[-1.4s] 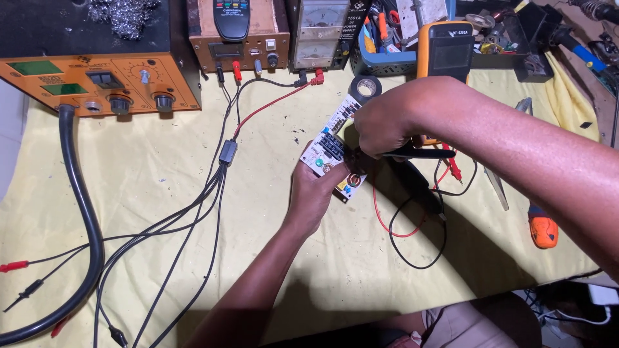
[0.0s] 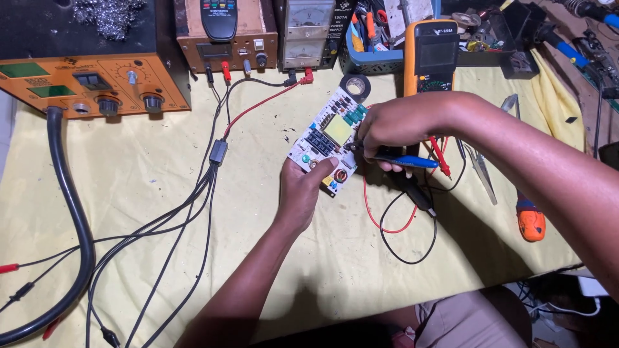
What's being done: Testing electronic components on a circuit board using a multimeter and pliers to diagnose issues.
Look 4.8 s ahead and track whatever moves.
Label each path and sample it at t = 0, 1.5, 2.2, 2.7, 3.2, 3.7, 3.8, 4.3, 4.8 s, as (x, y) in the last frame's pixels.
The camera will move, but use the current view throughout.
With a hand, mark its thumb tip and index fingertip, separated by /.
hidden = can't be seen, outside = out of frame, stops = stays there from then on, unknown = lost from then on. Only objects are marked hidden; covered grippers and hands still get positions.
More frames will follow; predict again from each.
green and white circuit board: (329, 143) (367, 167) (359, 153) (361, 154) (361, 154) (353, 150) stops
blue-handled cutting pliers: (399, 160) (418, 144) (415, 183) (371, 199) (377, 197) (502, 109) (488, 116) (471, 110) (494, 111)
small yellow transformer: (339, 130) (374, 164) (369, 149) (369, 150) (371, 150) (360, 144) stops
left hand: (338, 164)/(327, 141) (357, 172)/(348, 143) (349, 165)/(338, 142) (350, 167)/(338, 146) (351, 169)/(340, 147) (346, 160)/(333, 144) stops
right hand: (367, 149)/(371, 163) (385, 155)/(387, 133) (401, 207)/(382, 164) (361, 201)/(347, 202) (367, 198)/(356, 205) (484, 114)/(484, 99) (472, 118)/(486, 103) (458, 116)/(468, 98) (431, 23)/(405, 9)

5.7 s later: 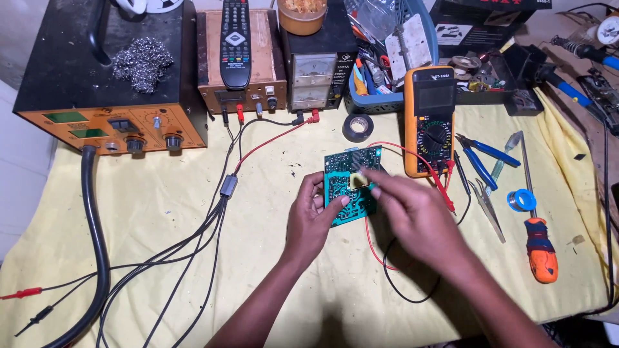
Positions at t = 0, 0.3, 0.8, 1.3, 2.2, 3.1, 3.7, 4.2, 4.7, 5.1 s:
green and white circuit board: (349, 186) (354, 187) (354, 187) (353, 186) (349, 182) (330, 186) (339, 195) (352, 204) (307, 194) (275, 192)
small yellow transformer: (357, 180) (361, 182) (361, 183) (360, 181) (355, 181) (348, 182) (352, 187) (360, 198) (360, 203) (342, 219)
thin orange screwdriver: (364, 178) (364, 202) (364, 203) (362, 201) (455, 225) (390, 211) (383, 207) (374, 196) (366, 187) (348, 186)
left hand: (347, 199)/(335, 178) (345, 196)/(334, 174) (345, 198)/(335, 174) (346, 197)/(335, 174) (345, 198)/(334, 173) (322, 190)/(334, 175) (333, 193)/(347, 175) (334, 194)/(342, 177) (298, 175)/(321, 181) (279, 173)/(299, 193)
right hand: (374, 189)/(360, 172) (372, 210)/(355, 196) (371, 209)/(354, 200) (368, 207)/(356, 201) (370, 194)/(362, 198) (353, 223)/(364, 171) (354, 202)/(352, 170) (369, 209)/(367, 181) (355, 218)/(366, 210) (341, 197)/(338, 196)

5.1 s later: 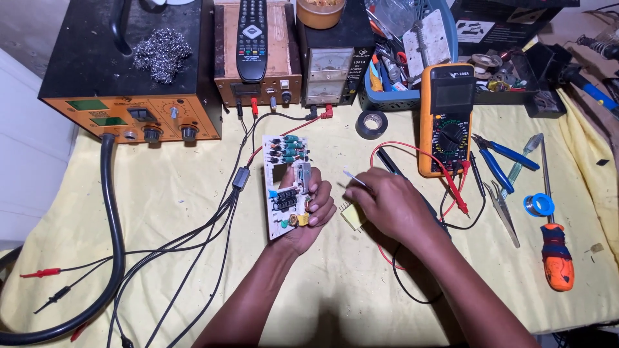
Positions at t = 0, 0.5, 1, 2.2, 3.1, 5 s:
green and white circuit board: (287, 186) (276, 186) (271, 187) (260, 182) (242, 180) (259, 178)
small yellow transformer: (353, 216) (348, 227) stops
thin orange screwdriver: (361, 183) (346, 169) (333, 180) (387, 280) hidden hidden
left hand: (292, 167)/(311, 188) (280, 164)/(301, 188) (282, 167)/(305, 194) (270, 164)/(296, 187) (248, 158)/(278, 176) (263, 159)/(291, 179)
right hand: (353, 193)/(350, 192) (342, 175)/(338, 175) (324, 196)/(331, 198) (358, 288)/(366, 305) (356, 194)/(327, 195) unknown

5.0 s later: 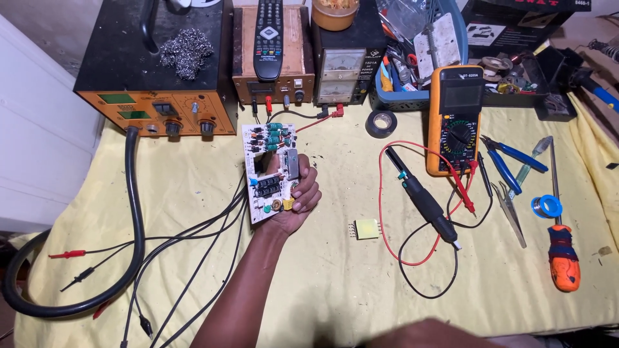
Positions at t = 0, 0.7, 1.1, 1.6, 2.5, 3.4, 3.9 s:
green and white circuit board: (272, 171) (300, 175) (319, 185) (320, 181) (323, 183) stops
small yellow transformer: (367, 229) (367, 229) (367, 229) (371, 221) (368, 219) (366, 219) (369, 215)
thin orange screwdriver: hidden (372, 172) (389, 186) stops
left hand: (277, 153)/(302, 173) (310, 163)/(354, 185) (340, 183)/(381, 208) (333, 179)/(380, 205) (334, 177)/(382, 207) stops

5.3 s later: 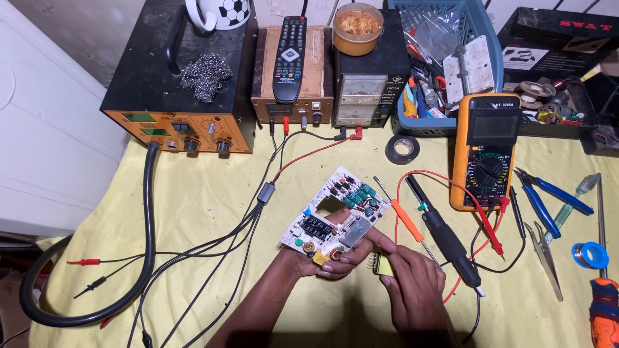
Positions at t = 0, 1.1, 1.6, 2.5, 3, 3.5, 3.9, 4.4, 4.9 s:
green and white circuit board: (336, 217) (352, 203) (317, 174) (366, 134) stops
small yellow transformer: (384, 265) (426, 252) (419, 252) (413, 250) (412, 253) (405, 247) (373, 234) (364, 227) (354, 229)
left hand: (350, 213)/(392, 248) (329, 184)/(342, 175) (296, 168)/(300, 152) (357, 133)/(351, 126) (356, 135)/(336, 138) (395, 251)/(397, 227) (367, 231)/(369, 221) (356, 223)/(359, 206) (352, 217)/(353, 214)
right hand: (388, 278)/(385, 253) (435, 266)/(437, 235) (428, 266)/(429, 234) (420, 268)/(419, 236) (419, 268)/(418, 236) (423, 245)/(403, 233) (397, 254)/(384, 232) (388, 261)/(378, 240) (385, 264)/(375, 245)

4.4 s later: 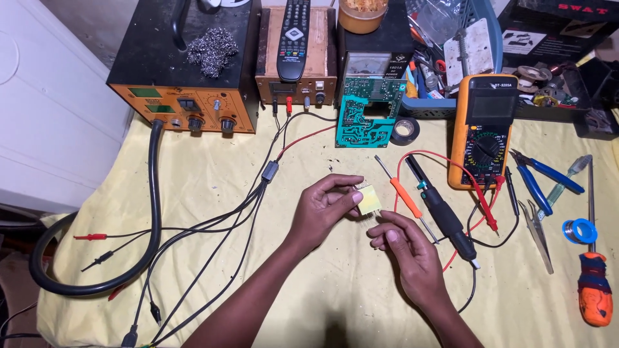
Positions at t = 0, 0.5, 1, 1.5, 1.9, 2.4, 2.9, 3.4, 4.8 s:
blue-handled cutting pliers: (539, 175) (539, 175) (539, 175) (539, 175) (539, 175) (539, 175) (539, 175) (539, 175) (526, 168)
small yellow transformer: (368, 200) (358, 203) (357, 202) (358, 203) (357, 204) (357, 205) (360, 214) (355, 213) (348, 215)
thin orange screwdriver: (406, 197) (406, 197) (406, 197) (406, 197) (406, 197) (406, 197) (406, 197) (404, 197) (521, 263)
black desoldering pump: (443, 212) (443, 212) (443, 212) (443, 212) (436, 207) (572, 188) (567, 214) stops
left hand: (360, 196)/(363, 181) (356, 190)/(357, 188) (355, 191)/(355, 184) (356, 192)/(356, 186) (356, 192)/(357, 186) (357, 191)/(357, 189) (359, 202)/(360, 203) (349, 200)/(349, 202) (341, 185)/(333, 206)
right hand: (390, 232)/(380, 214) (387, 235)/(378, 219) (469, 180)/(480, 155) (459, 150)/(476, 131) (426, 216)/(435, 191) (560, 189)/(577, 183) (492, 189)/(483, 180) (406, 215)/(411, 207) (534, 191)/(535, 175)

